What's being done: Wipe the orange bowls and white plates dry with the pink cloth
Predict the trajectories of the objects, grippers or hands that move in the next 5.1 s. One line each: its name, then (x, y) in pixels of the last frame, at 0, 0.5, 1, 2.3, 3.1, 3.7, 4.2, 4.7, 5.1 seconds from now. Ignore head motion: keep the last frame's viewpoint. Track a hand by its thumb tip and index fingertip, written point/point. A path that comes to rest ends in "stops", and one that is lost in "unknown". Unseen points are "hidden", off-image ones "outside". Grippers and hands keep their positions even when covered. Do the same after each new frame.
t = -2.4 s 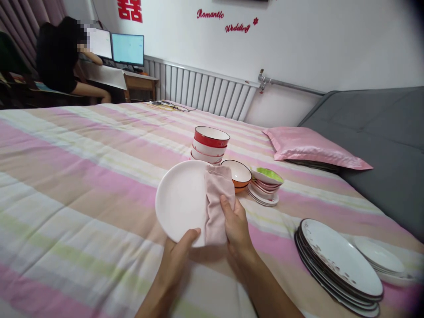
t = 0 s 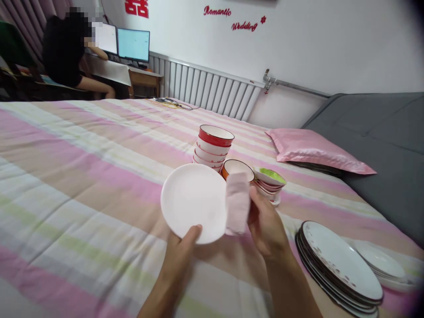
plain white plate: (196, 203) (193, 201) (200, 203) (195, 197) (201, 207) (211, 248) (208, 203) (200, 196) (204, 199)
pink cloth: (237, 203) (214, 201) (223, 200) (216, 206) (226, 209) (239, 233) (231, 209) (221, 208) (231, 208)
left hand: (201, 221)/(193, 206) (204, 220)/(200, 208) (209, 226)/(199, 210) (193, 207)/(189, 200) (194, 223)/(187, 235) (184, 251)/(193, 224) (186, 207)/(202, 209) (198, 210)/(204, 216) (201, 216)/(205, 250)
right hand: (251, 186)/(239, 183) (223, 198)/(238, 184) (222, 193)/(227, 189) (215, 198)/(219, 188) (226, 193)/(223, 187) (232, 212)/(221, 200) (228, 194)/(225, 192) (228, 192)/(226, 186) (237, 189)/(232, 182)

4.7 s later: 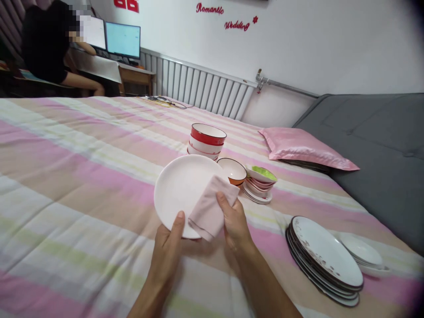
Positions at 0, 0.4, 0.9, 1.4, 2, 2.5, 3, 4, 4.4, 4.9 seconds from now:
plain white plate: (191, 196) (195, 199) (208, 230) (204, 229) (199, 206) (214, 226) (203, 242) (199, 211) (203, 240) (199, 203)
pink cloth: (212, 208) (222, 207) (240, 229) (231, 222) (221, 212) (240, 221) (228, 228) (226, 213) (231, 231) (221, 212)
left hand: (187, 210)/(195, 215) (191, 216)/(194, 250) (191, 233)/(182, 258) (182, 218)/(191, 218) (195, 219)/(191, 207) (201, 238)/(198, 220) (184, 230)/(189, 220) (193, 224)/(193, 210) (183, 248)/(189, 232) (196, 215)/(199, 211)
right hand: (218, 191)/(217, 185) (227, 187)/(223, 181) (235, 203)/(228, 188) (224, 198)/(218, 192) (223, 190)/(220, 185) (236, 194)/(231, 188) (217, 202)/(210, 200) (228, 189)/(225, 182) (225, 204)/(216, 196) (222, 189)/(221, 184)

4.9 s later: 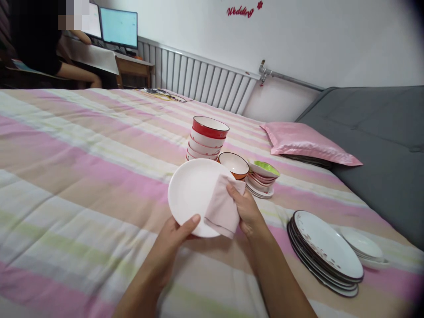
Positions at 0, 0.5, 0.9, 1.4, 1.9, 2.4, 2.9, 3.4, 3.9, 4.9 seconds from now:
plain white plate: (201, 197) (199, 203) (205, 228) (202, 193) (196, 193) (214, 215) (218, 249) (207, 202) (214, 222) (211, 211)
pink cloth: (223, 206) (222, 210) (233, 225) (220, 207) (215, 208) (241, 216) (242, 232) (228, 209) (239, 218) (233, 189)
left hand: (199, 209)/(202, 205) (193, 216)/(192, 204) (192, 237)/(196, 218) (203, 209)/(204, 203) (195, 207)/(189, 195) (203, 217)/(205, 211) (201, 228)/(206, 226) (211, 216)/(198, 197) (197, 236)/(202, 213) (207, 228)/(202, 206)
right hand: (225, 182)/(223, 178) (224, 186)/(221, 179) (223, 196)/(217, 191) (224, 183)/(220, 182) (222, 185)/(220, 180) (236, 187)/(232, 183) (228, 203)/(226, 202) (232, 181)/(227, 180) (231, 186)/(229, 192) (222, 199)/(220, 177)

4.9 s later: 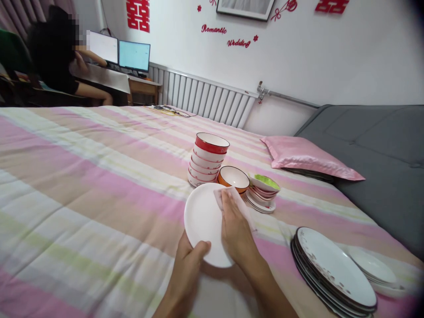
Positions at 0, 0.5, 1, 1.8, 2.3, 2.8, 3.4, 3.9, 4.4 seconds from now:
plain white plate: (213, 224) (221, 231) (217, 229) (215, 225) (221, 231) (225, 235) (214, 222) (197, 211) (216, 218)
pink cloth: (235, 203) (232, 207) (225, 212) (224, 201) (233, 204) (216, 200) (214, 224) (241, 219) (249, 193)
left hand: (210, 242)/(204, 220) (215, 248)/(213, 223) (211, 245)/(209, 225) (209, 238)/(209, 217) (216, 248)/(214, 224) (216, 253)/(216, 226) (208, 243)/(207, 215) (193, 225)/(185, 211) (201, 235)/(205, 214)
right hand: (225, 213)/(222, 191) (217, 209)/(215, 189) (232, 201)/(226, 186) (205, 227)/(206, 199) (224, 212)/(225, 190) (220, 211)/(212, 190) (225, 240)/(204, 235) (250, 220)/(237, 220) (258, 210)/(256, 192)

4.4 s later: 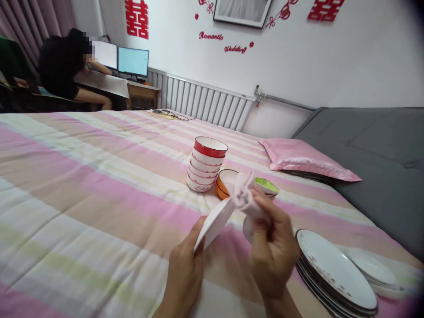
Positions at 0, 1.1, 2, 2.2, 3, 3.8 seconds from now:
plain white plate: (215, 223) (222, 233) (230, 236) (233, 232) (207, 221) (195, 228)
pink cloth: (247, 198) (234, 208) (237, 213) (241, 207) (232, 212) (229, 222)
left hand: (201, 240)/(205, 218) (203, 254)/(216, 222) (207, 254)/(222, 231) (206, 256)/(221, 232) (196, 228)/(196, 223) (175, 220)/(174, 220)
right hand: (256, 215)/(254, 196) (245, 206)/(235, 210) (245, 205)/(238, 213) (252, 195)/(243, 205) (237, 196)/(227, 199) (225, 200)/(226, 206)

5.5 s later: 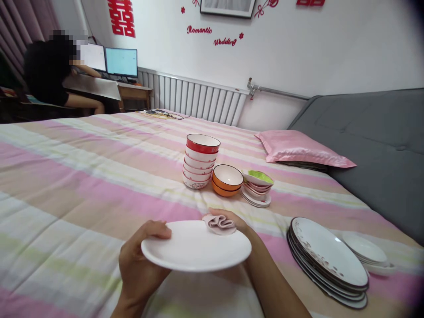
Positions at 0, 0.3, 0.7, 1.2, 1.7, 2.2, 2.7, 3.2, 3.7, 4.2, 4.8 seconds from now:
plain white plate: (196, 245) (184, 218) (173, 215) (180, 222) (187, 223) (196, 224) (199, 225) (194, 223) (204, 226) (201, 227) (206, 227)
pink cloth: hidden hidden (218, 223) (217, 204) (221, 208) (228, 210) (229, 209) (229, 209) (243, 219) (227, 208) (227, 215)
left hand: (184, 242)/(167, 237) (180, 226)/(161, 230) (166, 219)/(152, 217) (181, 220)/(169, 226) (188, 225)/(171, 244) (194, 231)/(177, 256) (197, 232)/(181, 255) (191, 228)/(176, 245) (201, 231)/(193, 229) (204, 238)/(203, 229) (209, 239)/(208, 237)

